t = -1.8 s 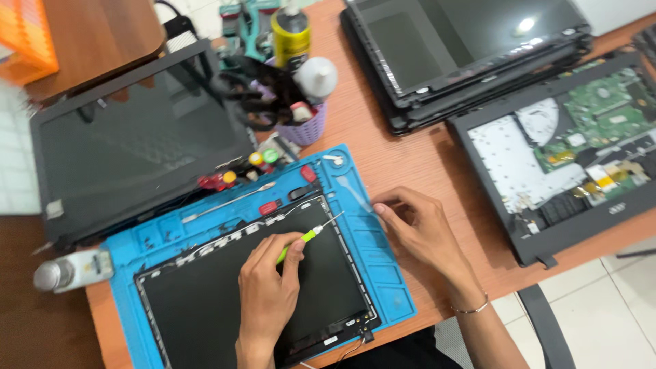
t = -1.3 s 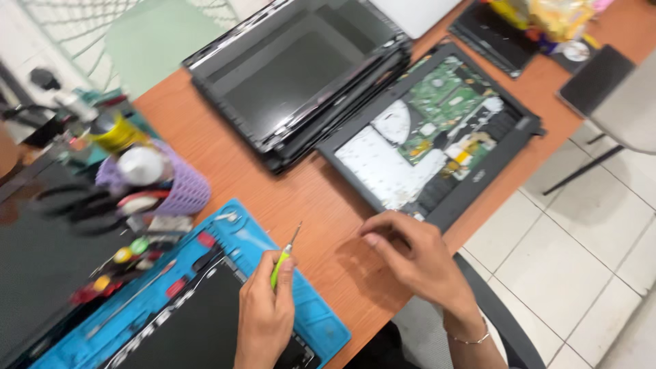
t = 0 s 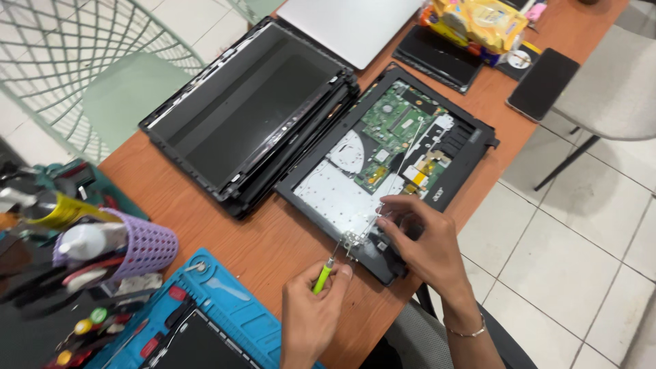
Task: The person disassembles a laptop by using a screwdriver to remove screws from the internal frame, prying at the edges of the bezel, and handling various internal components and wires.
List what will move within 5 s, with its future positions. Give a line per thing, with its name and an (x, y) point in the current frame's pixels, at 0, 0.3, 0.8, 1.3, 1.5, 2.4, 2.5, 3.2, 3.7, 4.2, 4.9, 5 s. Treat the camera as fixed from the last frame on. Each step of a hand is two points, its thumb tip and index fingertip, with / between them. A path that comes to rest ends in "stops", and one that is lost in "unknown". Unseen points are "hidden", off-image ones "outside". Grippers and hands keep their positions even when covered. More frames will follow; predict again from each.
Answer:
green-handled precision screwdriver: (325, 274) (286, 324) outside outside outside outside outside outside outside outside stops
metal laptop hinge with long thin rail: (375, 218) (344, 235) (240, 314) (233, 342) (232, 359) outside outside outside stops
left hand: (345, 269)/(346, 281) (307, 326)/(310, 339) outside outside outside outside/(220, 368) outside/(221, 367) outside/(227, 357) outside/(210, 367) outside/(226, 367) outside/(225, 363) outside/(225, 359)
right hand: (380, 224)/(385, 203) (345, 250)/(344, 204) (262, 364)/(253, 345) outside/(247, 365) outside outside outside outside outside outside outside outside

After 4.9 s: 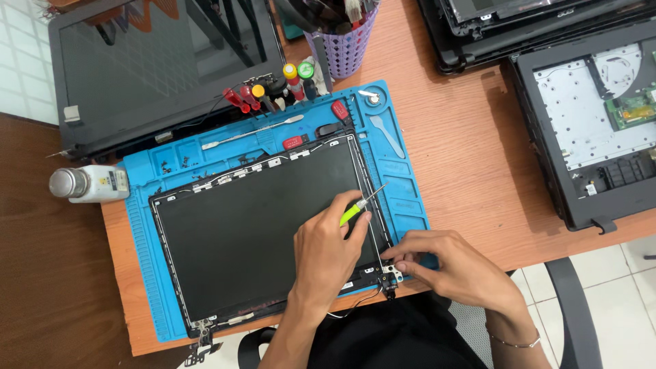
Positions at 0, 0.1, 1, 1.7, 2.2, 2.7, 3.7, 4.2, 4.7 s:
green-handled precision screwdriver: (354, 210) (354, 210) (338, 212) (372, 209) (355, 222) (368, 292) (330, 262) (314, 197) (349, 150)
left hand: (369, 214)/(359, 195) (369, 214)/(361, 192) (356, 203)/(352, 216) (378, 207)/(371, 214) (366, 220)/(358, 223) (367, 292)/(372, 277) (345, 268)/(338, 257) (302, 213)/(313, 184) (326, 163)/(345, 146)
right hand: (398, 270)/(382, 255) (398, 269)/(383, 258) (394, 263)/(387, 269) (391, 270)/(391, 258) (396, 269)/(391, 249) (390, 268)/(388, 244) (382, 238)/(386, 228) (398, 167)/(393, 155) (398, 140)/(389, 131)

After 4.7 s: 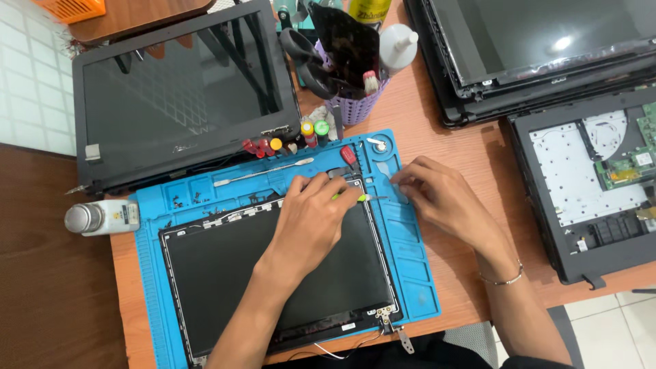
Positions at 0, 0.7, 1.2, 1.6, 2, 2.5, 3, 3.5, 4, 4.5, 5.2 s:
left hand: (337, 209)/(356, 194) (342, 201)/(350, 188) (340, 201)/(347, 190) (337, 203)/(343, 191) (337, 204)/(344, 193) (343, 209)/(341, 203) (327, 194)/(336, 189) (337, 194)/(343, 190) (348, 197)/(348, 184) (353, 192)/(348, 181) (353, 197)/(366, 177)
right hand: (405, 189)/(396, 179) (389, 210)/(388, 197) (386, 201)/(385, 195) (385, 203)/(387, 196) (384, 205)/(385, 197) (375, 208)/(371, 198) (371, 204)/(379, 193) stops

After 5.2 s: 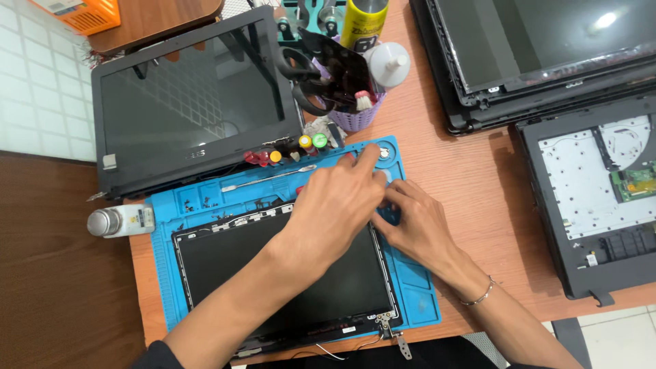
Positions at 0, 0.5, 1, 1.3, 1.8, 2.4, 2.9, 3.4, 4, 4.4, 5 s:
green-handled precision screwdriver: hidden hidden hidden hidden hidden hidden hidden hidden hidden (312, 215) (201, 274)
left hand: (349, 206)/(361, 187) (351, 199)/(359, 183) (346, 196)/(352, 177) (348, 203)/(359, 183) (352, 202)/(357, 188) (352, 207)/(358, 194) (354, 208)/(358, 197) (352, 210)/(355, 200) (351, 213)/(349, 202) (309, 225)/(299, 222) (198, 284)/(199, 275)
right hand: (373, 214)/(378, 199) (372, 214)/(380, 202) (372, 216)/(380, 205) (373, 217)/(380, 202) (373, 216)/(380, 203) (373, 217)/(383, 206) (373, 217)/(381, 203) (374, 217)/(382, 205) (372, 217)/(379, 202) (371, 220)/(380, 202) (272, 249)/(272, 227)

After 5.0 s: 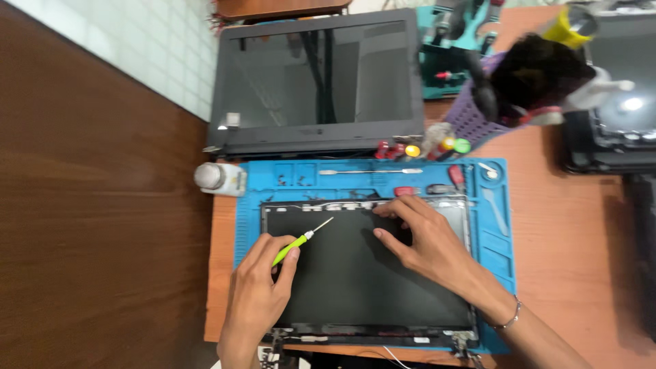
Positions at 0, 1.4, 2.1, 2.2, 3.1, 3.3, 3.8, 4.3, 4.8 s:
green-handled precision screwdriver: (297, 242) (262, 192) (265, 190) (266, 191) (254, 190) (263, 190) (255, 187) stops
left hand: (294, 250)/(293, 242) (262, 191)/(257, 188) (265, 188)/(262, 187) (264, 190)/(263, 189) (252, 187)/(249, 186) (263, 188)/(258, 189) (256, 185)/(251, 184) (254, 186)/(250, 185) (251, 187)/(250, 187)
right hand: (377, 234)/(379, 213) (322, 202)/(314, 182) (312, 196)/(308, 174) (306, 192)/(304, 175) (307, 190)/(304, 178) (307, 190)/(303, 178) (307, 190)/(303, 177) (304, 189)/(299, 176) (293, 187)/(295, 181)

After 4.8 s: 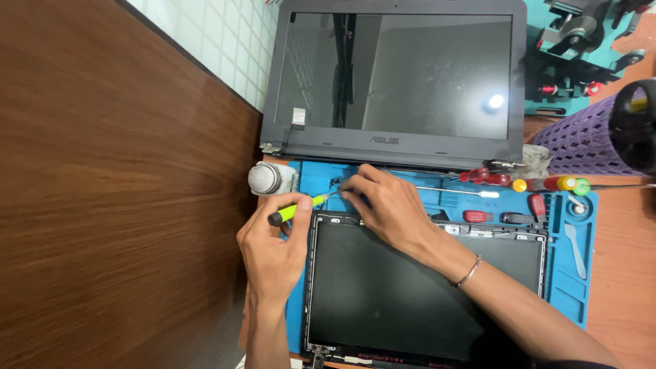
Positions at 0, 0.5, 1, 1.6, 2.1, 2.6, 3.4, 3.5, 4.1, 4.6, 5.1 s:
green-handled precision screwdriver: (311, 203) (307, 203) (311, 207) (307, 208) (304, 215) (339, 275) (404, 334) (411, 337) (431, 341) (325, 304) (293, 276)
tiny black screw: hidden hidden hidden hidden hidden (389, 253) (448, 306) (454, 312) (488, 326) hidden hidden
left hand: (307, 200)/(303, 198) (302, 203)/(299, 199) (309, 207)/(304, 202) (303, 208)/(298, 205) (300, 215)/(297, 212) (327, 274)/(326, 270) (396, 333)/(390, 328) (402, 336)/(397, 332) (417, 353)/(419, 335) (311, 313)/(316, 307) (273, 297)/(288, 274)
right hand: (346, 197)/(348, 191) (346, 198)/(350, 191) (351, 195)/(348, 183) (351, 200)/(352, 191) (357, 199)/(353, 185) (386, 262)/(381, 247) (440, 303)/(434, 290) (444, 306)/(437, 293) (469, 324)/(459, 291) (543, 311)/(551, 287) (538, 319)/(546, 286)

